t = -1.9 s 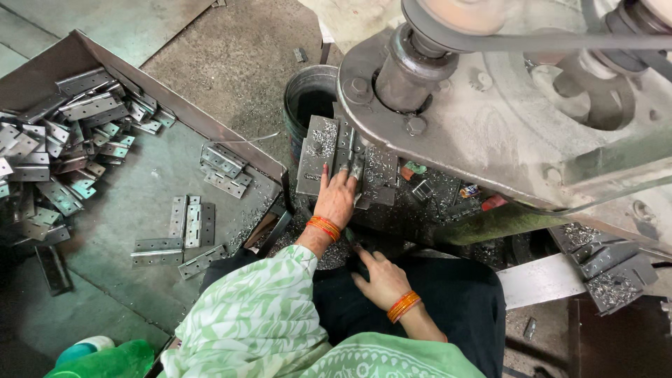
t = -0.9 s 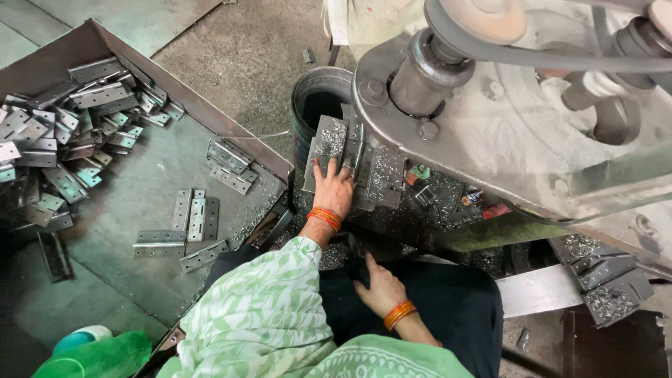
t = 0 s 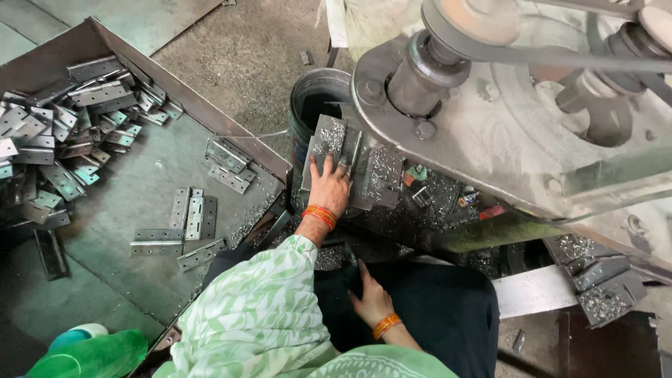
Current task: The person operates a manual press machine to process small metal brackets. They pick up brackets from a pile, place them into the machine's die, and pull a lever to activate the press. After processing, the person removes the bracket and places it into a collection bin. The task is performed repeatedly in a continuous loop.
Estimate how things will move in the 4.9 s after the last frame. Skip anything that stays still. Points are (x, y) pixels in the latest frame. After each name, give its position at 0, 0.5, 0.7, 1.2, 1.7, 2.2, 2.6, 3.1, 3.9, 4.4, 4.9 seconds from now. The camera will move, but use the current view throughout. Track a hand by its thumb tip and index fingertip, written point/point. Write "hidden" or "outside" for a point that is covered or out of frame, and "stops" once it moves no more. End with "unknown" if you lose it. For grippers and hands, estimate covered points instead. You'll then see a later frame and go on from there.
bent metal lever with black grip: (351, 261) (350, 263) (353, 256) (348, 266) (357, 252) (359, 256) (363, 253) (363, 253) (353, 265) (354, 263) (352, 259)
steel hinge: (355, 158) (355, 158) (355, 159) (355, 159) (353, 168) (346, 195) (350, 213) (371, 196) (349, 177) stops
left hand: (349, 183)/(345, 174) (347, 181)/(345, 171) (347, 179)/(347, 167) (345, 181)/(345, 170) (340, 200)/(340, 188) (329, 225)/(335, 206) (333, 218)/(337, 204) (332, 186)/(329, 167) (341, 199)/(339, 191) (338, 195)/(336, 185) (339, 187)/(338, 176)
right hand: (350, 293)/(363, 259) (349, 293)/(360, 262) (353, 288)/(364, 256) (347, 299)/(358, 266) (353, 281)/(363, 246) (350, 285)/(361, 250) (360, 255)/(376, 225) (387, 213)/(392, 201) (347, 308)/(360, 270) (349, 302)/(359, 262) (352, 294)/(361, 258)

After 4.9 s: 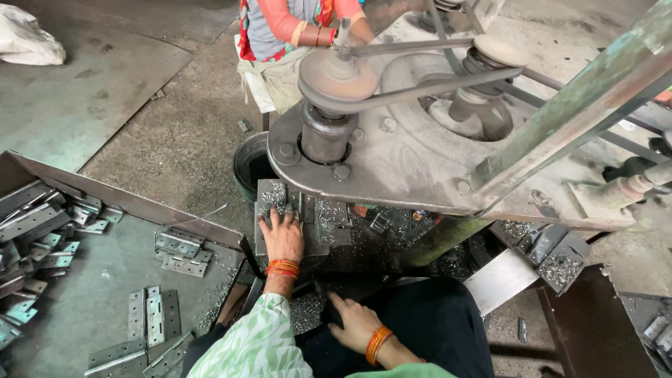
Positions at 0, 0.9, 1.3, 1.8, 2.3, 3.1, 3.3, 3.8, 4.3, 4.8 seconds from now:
bent metal lever with black grip: (322, 293) (323, 298) (322, 290) (329, 301) (321, 290) (316, 288) (313, 287) (311, 289) (308, 290) (307, 281)
steel hinge: (301, 212) (300, 208) (302, 198) (304, 194) (225, 225) hidden hidden hidden hidden hidden
steel hinge: (169, 356) (169, 356) (169, 356) (169, 356) (169, 356) (177, 342) (172, 343) (156, 347) (138, 351) (288, 296)
left hand: (296, 228)/(293, 219) (301, 225)/(294, 214) (300, 225)/(296, 214) (302, 224)/(297, 211) (236, 243)/(230, 230) (189, 340)/(173, 327) (180, 349)/(165, 336) (160, 340)/(153, 326) (126, 331)/(105, 310) (258, 287)/(277, 266)
right hand: (334, 328)/(334, 290) (337, 340)/(334, 303) (335, 324)/(331, 290) (336, 336)/(330, 304) (338, 323)/(332, 295) (328, 322)/(325, 295) (325, 322)/(322, 293) (317, 324)/(316, 296) (315, 329)/(312, 300) (317, 277)/(302, 284)

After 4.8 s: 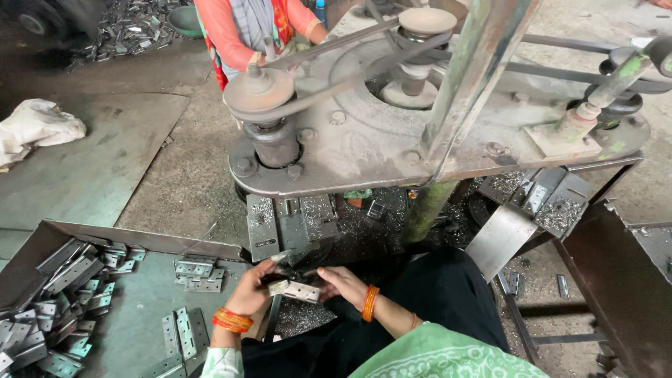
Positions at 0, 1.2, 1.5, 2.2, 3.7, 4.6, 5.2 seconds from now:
bent metal lever with black grip: (313, 274) hidden hidden (327, 277) (334, 289) (336, 297) (328, 282)
steel hinge: (293, 288) (296, 232) (296, 228) (297, 218) (285, 209) (285, 204) (292, 222)
left hand: (272, 288)/(284, 266) (296, 239)/(282, 221) (285, 238)/(275, 213) (309, 245)/(300, 232) (297, 222)/(293, 217) (297, 223)/(293, 215) (302, 252)/(298, 239)
right hand: (320, 269)/(310, 279) (331, 251)/(325, 241) (330, 256)/(322, 241) (343, 314)/(336, 278) (348, 319)/(346, 285) (347, 328)/(345, 293) (343, 315)/(341, 277)

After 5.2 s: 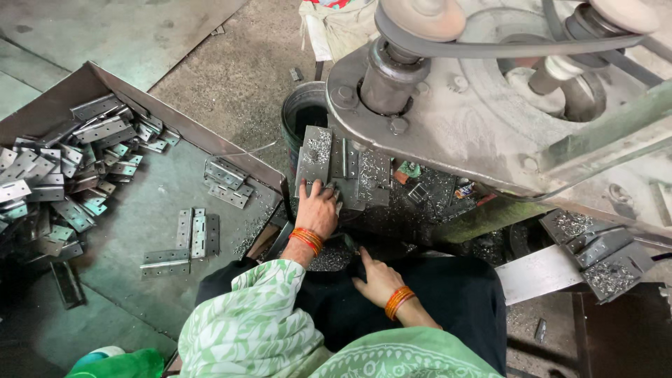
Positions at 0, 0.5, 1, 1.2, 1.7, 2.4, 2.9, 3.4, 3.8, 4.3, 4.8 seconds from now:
bent metal lever with black grip: (352, 245) (352, 243) (353, 244) (353, 244) (356, 241) (356, 241) (354, 260) (353, 249) (354, 258) (351, 257) (347, 264)
steel hinge: (344, 174) (347, 166) (345, 193) (344, 193) (352, 209) (347, 188) (346, 177) (347, 171) (348, 171) (343, 156) (347, 156)
left hand: (336, 205)/(335, 191) (338, 193)/(338, 170) (333, 226)/(335, 210) (329, 222)/(331, 209) (330, 214)/(330, 200) (347, 212)/(339, 195) (343, 198)/(339, 191) (344, 189)/(341, 180) (340, 187)/(340, 177) stops
right hand: (355, 281)/(364, 245) (354, 282)/(365, 246) (355, 280)/(365, 245) (355, 280)/(366, 246) (363, 237)/(380, 198) (359, 215)/(354, 200) (355, 292)/(367, 258) (358, 284)/(366, 249) (357, 293)/(365, 256) (355, 296)/(362, 259) (351, 298)/(357, 264)

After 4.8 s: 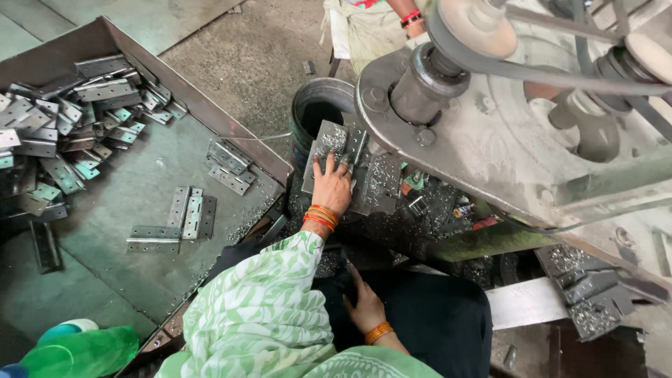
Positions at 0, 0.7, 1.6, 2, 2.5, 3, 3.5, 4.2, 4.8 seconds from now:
bent metal lever with black grip: (344, 261) (346, 240) (353, 240) (355, 240) (348, 236) (354, 243) (354, 240) (353, 243) (351, 250)
dark steel hinge: (207, 216) (207, 216) (225, 216) (228, 218) (225, 199) (349, 178) (355, 163) (355, 162) (356, 158)
left hand: (351, 181)/(349, 169) (203, 196)/(204, 182) (224, 231)/(222, 212) (226, 218)/(212, 196) (208, 202)/(214, 182) (344, 206)/(353, 194) (345, 210)/(352, 196) (344, 192)/(342, 186) (343, 188)/(343, 179)
right hand: (344, 296)/(354, 263) (352, 276)/(356, 248) (353, 280)/(360, 250) (351, 279)/(357, 250) (344, 275)/(351, 246) (351, 277)/(357, 247) (352, 277)/(358, 242) (350, 281)/(364, 241) (350, 289)/(363, 250)

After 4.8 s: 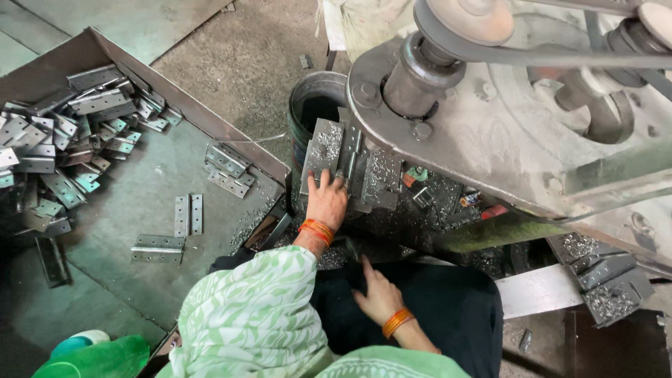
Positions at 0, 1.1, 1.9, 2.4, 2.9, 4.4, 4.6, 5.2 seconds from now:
dark steel hinge: (353, 160) (352, 155) (349, 160) (346, 188) (349, 215) (349, 175) stops
left hand: (341, 191)/(341, 181) (346, 184)/(346, 171) (343, 185)/(341, 172) (329, 215)/(335, 196) (325, 214)/(332, 198) (343, 196)/(341, 188) (341, 194)/(341, 184) (344, 193)/(344, 182)
right hand: (354, 293)/(365, 252) (351, 289)/(362, 253) (354, 287)/(364, 251) (353, 282)/(363, 245) (355, 243)/(372, 205) (352, 292)/(363, 259) (355, 286)/(366, 249) (355, 287)/(366, 252)

